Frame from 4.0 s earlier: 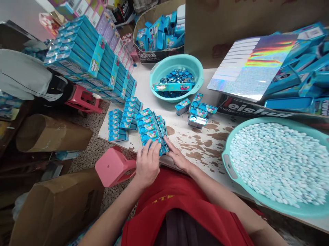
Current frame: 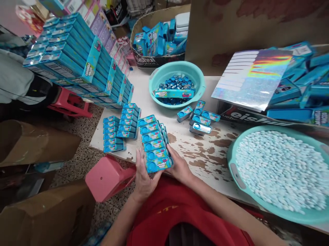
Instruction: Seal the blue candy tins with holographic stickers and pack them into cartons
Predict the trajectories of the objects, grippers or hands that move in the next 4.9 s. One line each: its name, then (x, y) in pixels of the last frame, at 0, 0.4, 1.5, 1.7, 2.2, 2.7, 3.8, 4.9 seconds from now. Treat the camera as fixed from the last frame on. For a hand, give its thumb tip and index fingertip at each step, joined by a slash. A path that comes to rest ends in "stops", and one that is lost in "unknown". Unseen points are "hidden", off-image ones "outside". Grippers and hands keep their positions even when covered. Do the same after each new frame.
display tray full of blue tins: (154, 143) (158, 143) (159, 145) (154, 147) (151, 147) (108, 124) (116, 121) (116, 121)
blue display tray with white interior: (174, 94) (174, 94) (174, 94) (174, 94) (174, 94) (174, 94) (159, 148) (160, 146)
pair of blue candy tins: (192, 111) (192, 111) (192, 111) (192, 111) (192, 111) (192, 111) (192, 111) (200, 108)
left hand: (161, 167)/(147, 153) (160, 168)/(161, 155) (163, 148)/(148, 127) (168, 144)/(156, 124) (142, 137)/(143, 129) unknown
right hand: (163, 167)/(168, 144) (166, 167)/(168, 145) (174, 145)/(174, 133) (173, 143)/(169, 134) unknown

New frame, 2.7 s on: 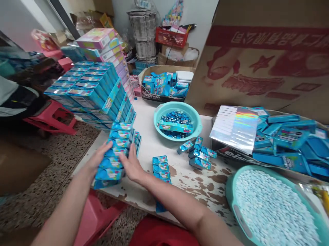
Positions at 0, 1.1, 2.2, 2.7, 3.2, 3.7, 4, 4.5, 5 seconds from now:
display tray full of blue tins: (114, 154) (120, 150) stops
blue display tray with white interior: (175, 127) (163, 184) stops
pair of blue candy tins: (191, 146) (191, 146) (200, 143) (221, 186) outside outside outside outside outside
right hand: (120, 156)/(132, 143) (189, 166)/(197, 151) (203, 188)/(225, 174) (226, 214)/(234, 173) outside outside outside outside outside

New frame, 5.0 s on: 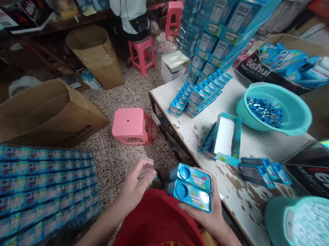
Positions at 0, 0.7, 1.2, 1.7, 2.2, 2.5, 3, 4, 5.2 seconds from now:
pair of blue candy tins: (192, 187) (191, 182) (201, 186) (194, 182) (187, 187) (185, 186) (238, 189) (246, 112) (246, 112)
bunch of three blue candy tins: (266, 172) (266, 172) (266, 172) (266, 172) (266, 172) (266, 172) (266, 172) (266, 172) (276, 169)
left hand: (152, 170)/(152, 169) (166, 166)/(166, 147) (187, 184)/(190, 161) (165, 175)/(168, 168) (163, 198)/(156, 160) (176, 217)/(180, 167) (213, 192)/(225, 161) (267, 142)/(301, 123) (273, 171)/(301, 160)
right hand: (181, 202)/(195, 171) (184, 188)/(191, 172) (192, 194)/(204, 174) (184, 190)/(199, 169) (179, 202)/(193, 172) (175, 202)/(182, 173) (241, 194)/(255, 173) (251, 164)/(273, 168) (263, 169)/(304, 180)

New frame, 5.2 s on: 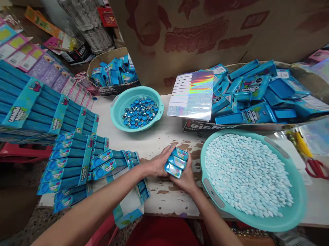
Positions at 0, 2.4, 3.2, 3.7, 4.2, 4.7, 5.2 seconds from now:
blue display tray with white interior: (125, 195) (126, 184) (128, 185) (132, 182) (131, 181) (134, 177) (137, 180)
bunch of three blue candy tins: (176, 162) (68, 233) (88, 209) (88, 209) (88, 209) (88, 209) (98, 198)
left hand: (170, 180)/(175, 144) (75, 241)/(47, 215) (127, 226)/(112, 207) (130, 209)/(128, 203) (131, 217)/(134, 209) (120, 219)/(125, 212) (108, 203)/(93, 186)
right hand: (170, 175)/(190, 152) (136, 215)/(120, 218) (136, 212)/(128, 194) (133, 215)/(129, 191) (132, 213)/(131, 190) (139, 207)/(138, 209) (139, 206)/(139, 209)

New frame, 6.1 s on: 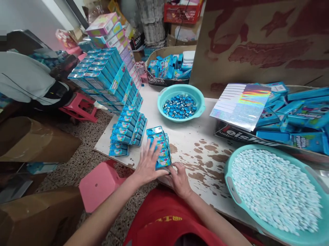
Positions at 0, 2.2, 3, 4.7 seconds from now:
blue display tray with white interior: (160, 152) (164, 146) stops
bunch of three blue candy tins: (161, 154) hidden hidden (160, 147)
left hand: (164, 170)/(156, 146) (237, 205)/(248, 199) (274, 183)/(273, 178) (287, 164)/(282, 169)
right hand: (165, 174)/(166, 165) outside outside outside

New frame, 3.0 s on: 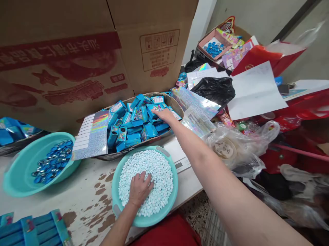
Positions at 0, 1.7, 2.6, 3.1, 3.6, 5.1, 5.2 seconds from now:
single blue candy tin: (158, 109) (160, 203) (144, 185) (143, 184) (144, 185) (153, 193) (150, 193)
handful of white candies: hidden (133, 184) (129, 181) (130, 179) (131, 179) (141, 186) (138, 185)
left hand: (150, 179)/(150, 174) (133, 170)/(135, 175) (130, 162)/(130, 167) (131, 162)/(131, 167) (133, 164)/(134, 169) (142, 172)/(141, 172) (139, 170)/(139, 171)
right hand: (153, 109)/(163, 110) (168, 188)/(155, 188) (139, 187)/(144, 179) (139, 186)/(143, 178) (140, 189)/(144, 180) (150, 195)/(154, 188) (147, 195)/(150, 187)

